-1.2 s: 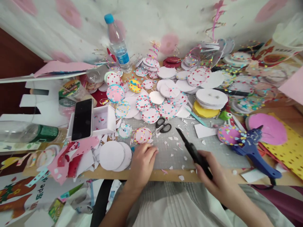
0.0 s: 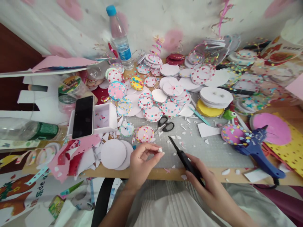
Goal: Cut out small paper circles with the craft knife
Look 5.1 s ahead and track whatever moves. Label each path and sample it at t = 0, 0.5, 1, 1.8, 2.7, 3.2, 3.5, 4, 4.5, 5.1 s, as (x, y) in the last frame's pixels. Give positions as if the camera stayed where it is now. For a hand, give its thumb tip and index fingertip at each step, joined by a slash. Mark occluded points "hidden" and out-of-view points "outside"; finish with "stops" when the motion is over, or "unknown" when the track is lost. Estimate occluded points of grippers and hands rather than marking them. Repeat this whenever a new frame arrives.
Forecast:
black craft knife: (187, 164) (188, 164) (188, 169) (179, 168) (180, 168) (178, 168) (177, 167) (177, 167) stops
small white paper piece: (160, 150) (158, 148) (157, 146) (156, 143) stops
left hand: (162, 153)/(158, 151) (158, 150)/(162, 147) (156, 148)/(159, 144) stops
right hand: (188, 171)/(183, 156) (188, 169)/(182, 155) (187, 175)/(181, 155) (181, 175)/(173, 154) (182, 175)/(173, 155) (179, 173)/(171, 155) (178, 174)/(170, 155) (177, 173)/(170, 155) stops

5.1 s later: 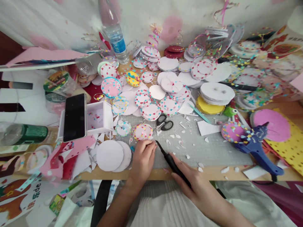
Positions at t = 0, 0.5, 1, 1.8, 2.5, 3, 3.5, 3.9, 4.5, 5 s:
black craft knife: (175, 166) (174, 168) (173, 168) (179, 174) (173, 148) stops
small white paper piece: (155, 142) (154, 143) (154, 143) (153, 146) (150, 151) (164, 144) (166, 138) (164, 136) (158, 133) (163, 137)
left hand: (155, 147)/(159, 143) (155, 147)/(159, 143) (155, 148)/(159, 145) (155, 149)/(154, 147) (151, 153)/(149, 148) (163, 144)/(165, 141) (166, 137)/(169, 135) (164, 136)/(167, 135) (159, 136)/(158, 132) (162, 141)/(166, 138)
right hand: (176, 174)/(168, 153) (176, 174)/(168, 154) (175, 174)/(169, 155) (180, 184)/(170, 158) (175, 155)/(172, 142) (163, 146)/(167, 156) (169, 143)/(169, 152) (166, 139)/(165, 149) (164, 136)/(167, 146) (164, 139)/(169, 151)

